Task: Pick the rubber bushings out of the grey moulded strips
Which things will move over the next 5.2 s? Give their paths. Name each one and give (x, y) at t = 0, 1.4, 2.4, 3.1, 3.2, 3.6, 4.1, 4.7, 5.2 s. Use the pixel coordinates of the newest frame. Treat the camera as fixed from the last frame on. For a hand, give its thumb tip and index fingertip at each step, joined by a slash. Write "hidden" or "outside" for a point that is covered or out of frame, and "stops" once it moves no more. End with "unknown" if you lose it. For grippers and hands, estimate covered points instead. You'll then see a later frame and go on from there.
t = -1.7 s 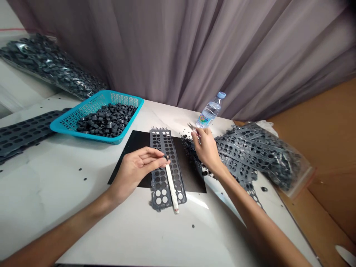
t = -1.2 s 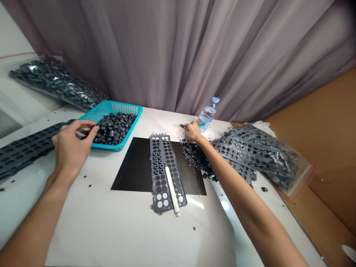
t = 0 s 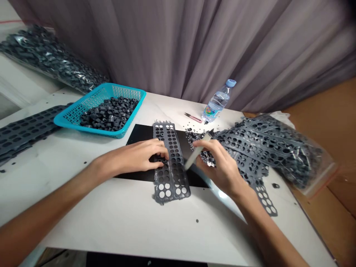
white craft knife: (196, 153) (193, 170) (191, 173) (198, 168) (198, 168) (197, 169) (196, 169) (194, 172) (188, 171)
left hand: (163, 164)/(168, 163) (159, 159)/(167, 162) (164, 155)/(164, 158) (163, 147)/(171, 150) (162, 147)/(171, 150) (163, 148)/(173, 152) (157, 138)/(164, 142) (128, 120)/(130, 112) (157, 161)/(160, 162)
right hand: (197, 156)/(193, 146) (171, 164)/(172, 165) (170, 166)/(172, 170) (177, 155)/(178, 159) (177, 156)/(178, 160) (176, 158)/(177, 161) (175, 158)/(176, 161) (172, 160)/(172, 163) (166, 164)/(167, 167)

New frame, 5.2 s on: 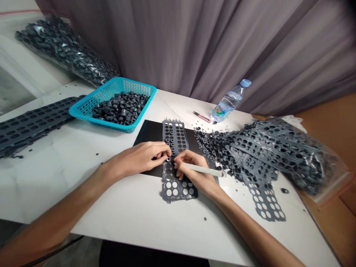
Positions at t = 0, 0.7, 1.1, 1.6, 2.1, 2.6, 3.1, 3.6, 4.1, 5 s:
white craft knife: (200, 169) (197, 172) (201, 168) (200, 169) (199, 171) (213, 162) (210, 165) (209, 167) (206, 170) (206, 179)
black rubber bushing: hidden hidden hidden hidden hidden (170, 140) (176, 149) (178, 151) (179, 152) (173, 143)
left hand: (167, 157)/(170, 159) (174, 156)/(170, 160) (171, 161)/(173, 160) (169, 162)/(172, 160) (170, 162)/(171, 163) (168, 138)/(169, 139) (173, 148)/(178, 147) (175, 151)/(182, 148) (176, 151)/(183, 149) (170, 141)/(178, 137)
right hand: (177, 160)/(177, 164) (175, 162)/(176, 166) (177, 162)/(178, 163) (177, 160)/(177, 163) (176, 162)/(176, 165) (188, 150)/(186, 152) (187, 149)/(186, 153) (185, 151)/(185, 157) (183, 155)/(182, 161) (182, 161)/(181, 166)

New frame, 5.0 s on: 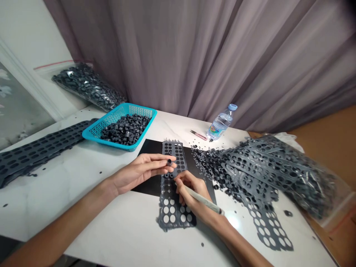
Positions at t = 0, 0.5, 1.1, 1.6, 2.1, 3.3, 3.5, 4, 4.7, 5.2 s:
white craft knife: (201, 199) (203, 201) (205, 209) (231, 171) (218, 189) (199, 195) (200, 194) (210, 187) (207, 188) (208, 190)
black rubber bushing: (169, 162) (174, 166) (177, 173) hidden hidden hidden hidden hidden hidden hidden
black rubber bushing: hidden hidden hidden hidden hidden hidden (165, 156) (172, 169) (173, 170) (162, 153)
left hand: (167, 160)/(174, 157) (171, 169)/(179, 162) (178, 175)/(180, 165) (174, 178)/(176, 176) (173, 183)/(177, 178) (172, 177)/(176, 178) (166, 158)/(168, 158) (171, 165)/(177, 167) (170, 169)/(177, 170) (161, 154)/(163, 149)
right hand: (178, 180)/(178, 185) (180, 179)/(180, 183) (183, 180)/(179, 175) (220, 159)/(221, 162) (202, 169)/(202, 167) (180, 185)/(182, 189) (181, 185)/(181, 186) (189, 173)/(189, 174) stops

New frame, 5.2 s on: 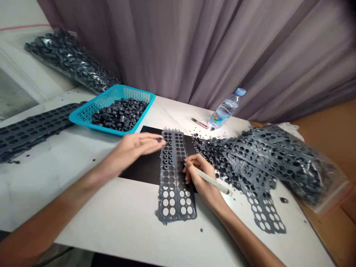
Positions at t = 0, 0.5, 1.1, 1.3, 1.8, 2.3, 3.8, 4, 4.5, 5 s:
white craft knife: (208, 178) (206, 180) (197, 177) (198, 178) (196, 179) (196, 180) (220, 173) (205, 175) (202, 174) (199, 178)
black rubber bushing: hidden hidden hidden hidden (169, 169) (157, 137) hidden hidden hidden hidden
left hand: (159, 140)/(161, 136) (118, 109)/(124, 105) (165, 169)/(168, 168) (166, 170)/(168, 168) (167, 170)/(171, 168) (159, 139)/(159, 140) (173, 169)/(176, 164) (170, 167)/(175, 166) (169, 166)/(174, 164) (173, 163)/(173, 166)
right hand: (187, 161)/(186, 162) (185, 163)/(185, 164) (175, 171)/(175, 172) (175, 171)/(175, 172) (174, 171)/(175, 174) (175, 172)/(175, 175) (196, 155)/(195, 156) (181, 168)/(180, 168) (179, 168)/(179, 168) (178, 168)/(178, 172)

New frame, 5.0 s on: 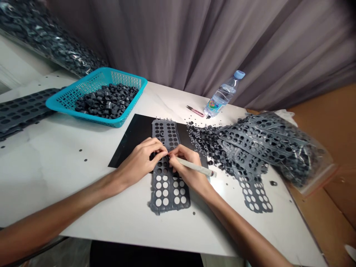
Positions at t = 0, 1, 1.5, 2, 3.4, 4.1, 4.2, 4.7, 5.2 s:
white craft knife: (193, 165) (194, 162) (194, 164) (202, 162) (196, 171) (191, 164) stops
black rubber bushing: hidden hidden (154, 133) (165, 145) hidden hidden hidden hidden hidden
left hand: (166, 151)/(167, 154) (165, 155)/(168, 153) (155, 131)/(157, 131) (160, 142)/(166, 142) (124, 106)/(128, 106) (154, 155)/(159, 156) (155, 156)/(161, 156) (159, 156)/(163, 156) (159, 157)/(164, 158)
right hand: (171, 156)/(172, 160) (171, 155)/(171, 157) (172, 155)/(172, 157) (179, 146)/(178, 150) (174, 155)/(175, 160) (168, 157)/(167, 159) stops

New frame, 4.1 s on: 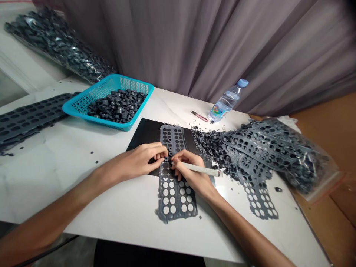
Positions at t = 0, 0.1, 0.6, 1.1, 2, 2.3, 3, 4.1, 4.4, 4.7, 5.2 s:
grey perforated moulded strip: (175, 171) (175, 171) (175, 171) (175, 170) (175, 171) (175, 171) (175, 176) (177, 180) stops
white craft knife: (197, 168) (197, 168) (197, 168) (196, 168) (203, 169) (202, 169) (201, 174) (206, 170) (204, 177) (208, 172) (210, 171)
black rubber bushing: hidden hidden hidden (169, 160) (167, 148) (169, 149) hidden hidden hidden hidden hidden
black rubber bushing: hidden hidden hidden hidden hidden hidden hidden hidden hidden (163, 135) (173, 152)
left hand: (161, 159)/(166, 160) (163, 160)/(168, 160) (166, 159)/(169, 160) (167, 161)/(171, 161) (165, 144)/(170, 145) (165, 146)/(172, 147) (107, 92)/(111, 90) (173, 160)/(177, 160) (175, 154)/(176, 159) (163, 133)/(165, 133) (169, 143)/(176, 149)
right hand: (175, 161)/(174, 163) (174, 161)/(174, 163) (173, 160)/(174, 163) (173, 161)/(173, 164) (180, 152)/(179, 157) (178, 154)/(178, 159) (174, 166)/(176, 172) (180, 162)/(180, 164) (181, 164)/(182, 169) (183, 157)/(182, 163) (186, 153)/(184, 160)

